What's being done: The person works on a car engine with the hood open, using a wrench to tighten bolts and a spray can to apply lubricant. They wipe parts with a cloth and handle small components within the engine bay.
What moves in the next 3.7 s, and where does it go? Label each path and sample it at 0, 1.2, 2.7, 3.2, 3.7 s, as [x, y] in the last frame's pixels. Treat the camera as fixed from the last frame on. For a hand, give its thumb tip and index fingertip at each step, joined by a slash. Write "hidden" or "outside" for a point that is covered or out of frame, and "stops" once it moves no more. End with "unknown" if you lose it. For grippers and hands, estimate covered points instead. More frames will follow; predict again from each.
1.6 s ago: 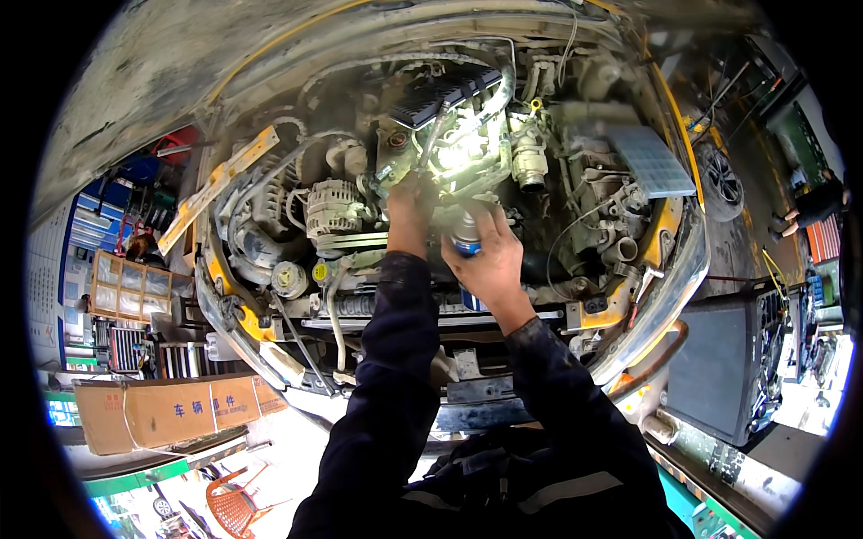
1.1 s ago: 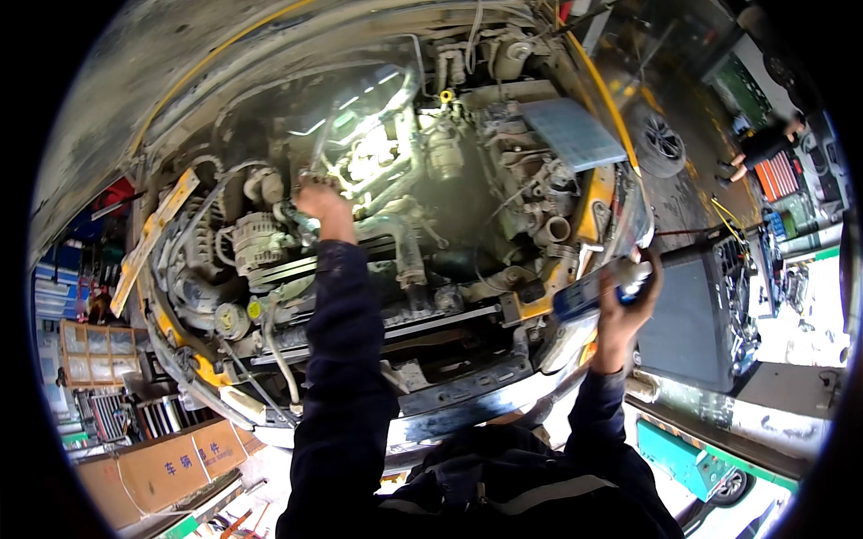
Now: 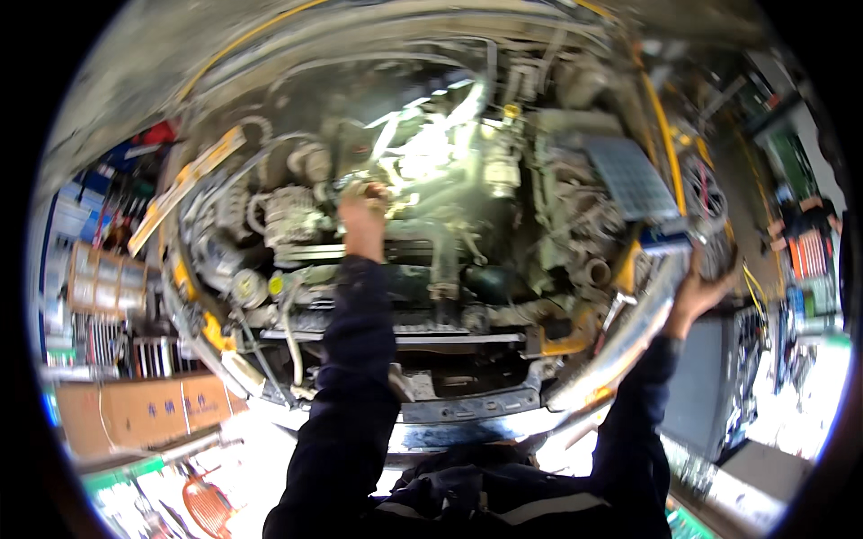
beige paper roll: [243, 373] [243, 373] [237, 373] [277, 391] [331, 476]
metal pipe with flange fitting and hose: [382, 144] [426, 152] [470, 167] [501, 173] [501, 173]
left hand: [354, 181]/[366, 186] [393, 172]/[397, 186] [254, 364]/[239, 375] [306, 399]/[278, 381] [337, 471]/[342, 432]
right hand: [698, 240]/[740, 247] [402, 140]/[417, 155] [450, 185]/[474, 157] [328, 400]/[335, 375] [372, 435]/[361, 425]

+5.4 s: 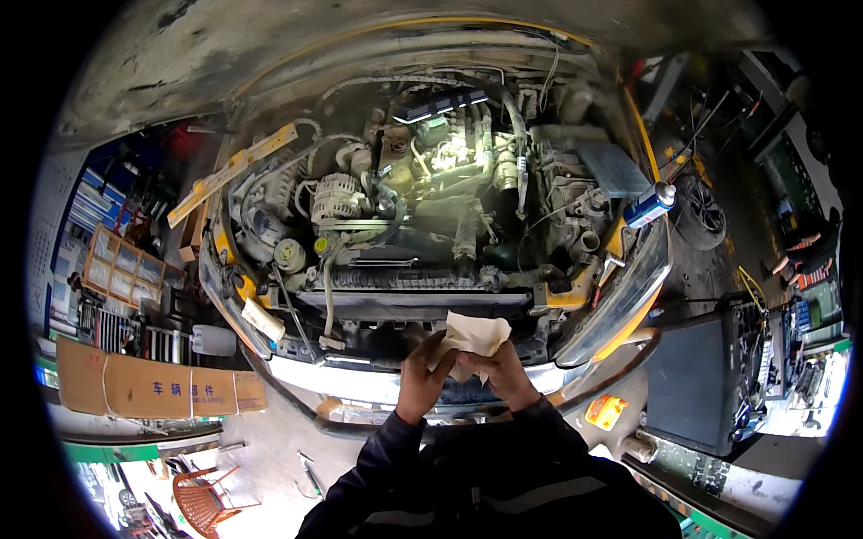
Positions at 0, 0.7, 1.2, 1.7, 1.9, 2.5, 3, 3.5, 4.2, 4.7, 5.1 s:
torn sheet of beige paper: [472, 341] [481, 295] [475, 198] [489, 189] [486, 187] [456, 163] [469, 186] [458, 160] [480, 192] [475, 191] [471, 172]
metal pipe with flange fitting and hose: [522, 182] [522, 182] [509, 170] [502, 157] [500, 158] [487, 156] [487, 170] [491, 152] [508, 155] [504, 143] [496, 140]
left hand: [452, 354]/[442, 332] [467, 299]/[469, 287] [464, 209]/[465, 206] [468, 190]/[480, 183] [473, 185]/[478, 181] [453, 174]/[451, 174] [475, 195]/[469, 195] [457, 174]/[457, 172] [470, 192]/[476, 188] [459, 185]/[471, 176] [470, 171]/[463, 165]
right hand: [466, 347]/[462, 334] [530, 194]/[549, 184] [495, 148]/[505, 156] [484, 136]/[492, 143] [483, 136]/[492, 143] [478, 136]/[488, 147] [476, 150]/[482, 156] [481, 135]/[489, 146] [495, 135]/[497, 147] [490, 123]/[495, 133] [484, 122]/[491, 130]

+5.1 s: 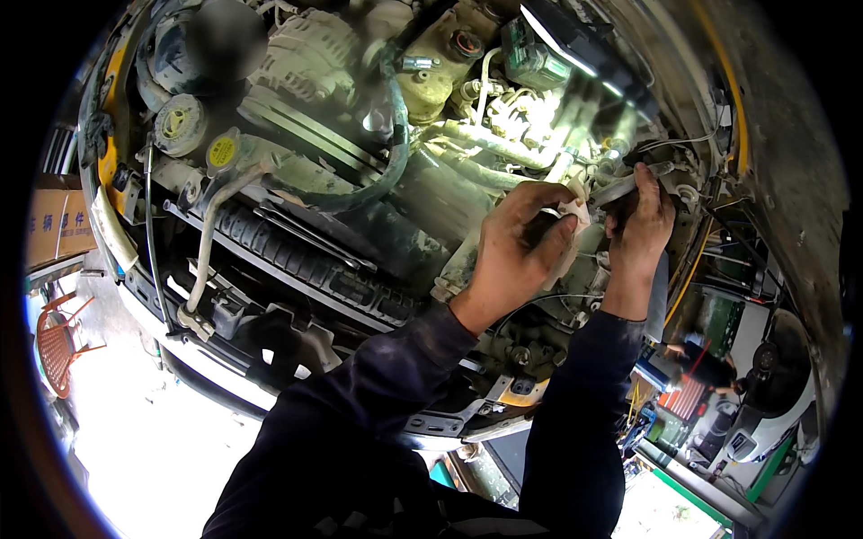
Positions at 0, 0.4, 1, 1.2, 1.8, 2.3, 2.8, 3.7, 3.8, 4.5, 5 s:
torn sheet of beige paper: [570, 226] [564, 218] [538, 244] [541, 236] [564, 242] [557, 236] [559, 231] [551, 232] stops
metal pipe with flange fitting and hose: [619, 189] [611, 189] [616, 203] [641, 210] [615, 199] [610, 195] [607, 190] [592, 188] stops
left hand: [570, 223]/[567, 201] [572, 220]/[560, 208] [558, 220]/[564, 213] [554, 194]/[553, 191] [556, 224]/[558, 198] [545, 220]/[554, 187] [560, 227]/[552, 178] [558, 214]/[548, 172] [560, 219]/[552, 176] [557, 217]/[549, 182] [547, 209]/[550, 184]
right hand: [643, 167]/[633, 180] [638, 168]/[620, 183] [622, 200]/[639, 173] [649, 212]/[667, 174] [619, 196]/[641, 172] [622, 190]/[636, 164] [623, 183]/[632, 163] [608, 185]/[616, 164] [608, 187]/[617, 166] [598, 191]/[610, 167] [594, 195]/[608, 167]

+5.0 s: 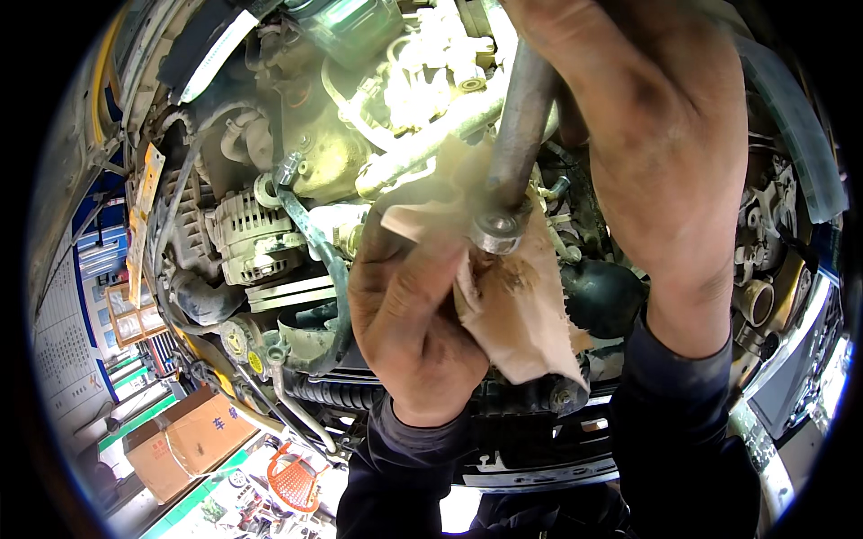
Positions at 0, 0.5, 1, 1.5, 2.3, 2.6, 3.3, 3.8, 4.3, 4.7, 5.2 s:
torn sheet of beige paper: [512, 283] [515, 283] [517, 283] [518, 280] [523, 264] [517, 268] [503, 271] [485, 304] [481, 316] [487, 331] [555, 311]
metal pipe with flange fitting and hose: [527, 108] [525, 108] [523, 104] [521, 104] [553, 93] [531, 91] [496, 109] [498, 115] [526, 109] [564, 105] [637, 79]
left hand: [459, 250]/[439, 190] [489, 232]/[451, 180] [492, 233]/[441, 168] [493, 254]/[451, 197] [452, 219]/[484, 165] [455, 226]/[497, 160] [447, 222]/[458, 213] [454, 214]/[451, 235] [447, 195]/[499, 192] [483, 217]/[521, 281] [564, 230]/[572, 189]
right hand: [566, 92]/[493, 28] [572, 97]/[496, 28] [578, 103]/[498, 26] [586, 106]/[498, 24] [615, 69]/outside [530, 11]/[534, 4] [464, 43]/[528, 64] [460, 46]/[515, 59] [528, 32]/[511, 4] outside [605, 70]/outside

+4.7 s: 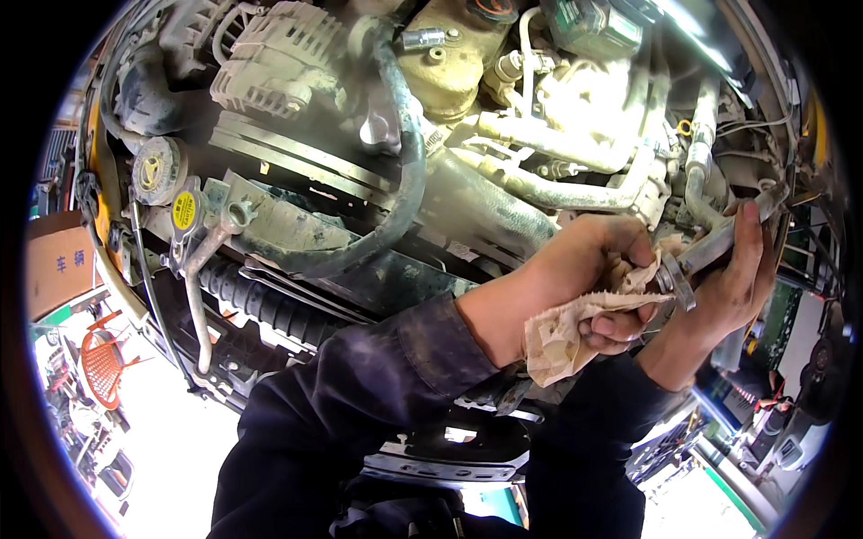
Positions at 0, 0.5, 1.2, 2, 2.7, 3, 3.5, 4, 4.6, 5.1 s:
torn sheet of beige paper: [583, 321] [613, 328] [634, 283] [585, 310] [581, 317] [579, 321] [580, 324] [580, 327] stops
metal pipe with flange fitting and hose: [716, 241] [735, 254] [723, 236] [722, 236] [715, 239] [717, 242] [717, 239] [719, 240] [711, 236] [710, 236]
left hand: [638, 248]/[656, 302] [661, 285]/[668, 266] [635, 244]/[643, 223] [661, 256]/[637, 250] [656, 261]/[651, 255] [654, 264]/[658, 259] [655, 260]/[655, 256] [661, 264]/[651, 258] [641, 253]/[642, 251] [637, 251]/[645, 254]
right hand: [748, 211]/[736, 202] [714, 229]/[762, 215] [766, 200]/[734, 207] [762, 201]/[736, 203] [707, 231]/[742, 181] [744, 208]/[733, 197] [738, 212]/[731, 193] [753, 204]/[732, 198] [743, 197]/[720, 200] [744, 201]/[723, 196]

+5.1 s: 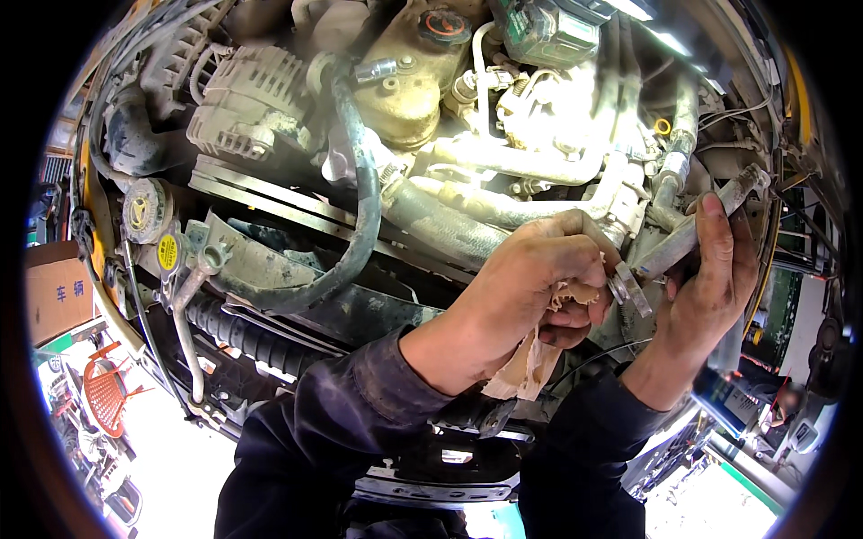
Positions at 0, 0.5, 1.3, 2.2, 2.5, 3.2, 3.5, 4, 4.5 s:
torn sheet of beige paper: [534, 353] [534, 354] [519, 323] [522, 315] [478, 251] [524, 284] [528, 281] [548, 281] [471, 250]
metal pipe with flange fitting and hose: [681, 241] [681, 239] [628, 124] [603, 96] [590, 92] [615, 89] [624, 87] [637, 96] [632, 94]
left hand: [596, 268]/[608, 269] [603, 267]/[608, 261] [497, 210]/[505, 187] [519, 223]/[496, 176] [495, 222]/[475, 178] [513, 243]/[494, 164] [529, 242]/[493, 161] [568, 237]/[515, 174] [484, 210]/[473, 183]
right hand: [717, 198]/[697, 196] [710, 201]/[699, 188] [641, 201]/[677, 135] [600, 213]/[652, 127] [596, 214]/[647, 127] [631, 216]/[672, 139] [631, 219]/[681, 142] [632, 220]/[683, 138] [674, 220]/[750, 167]

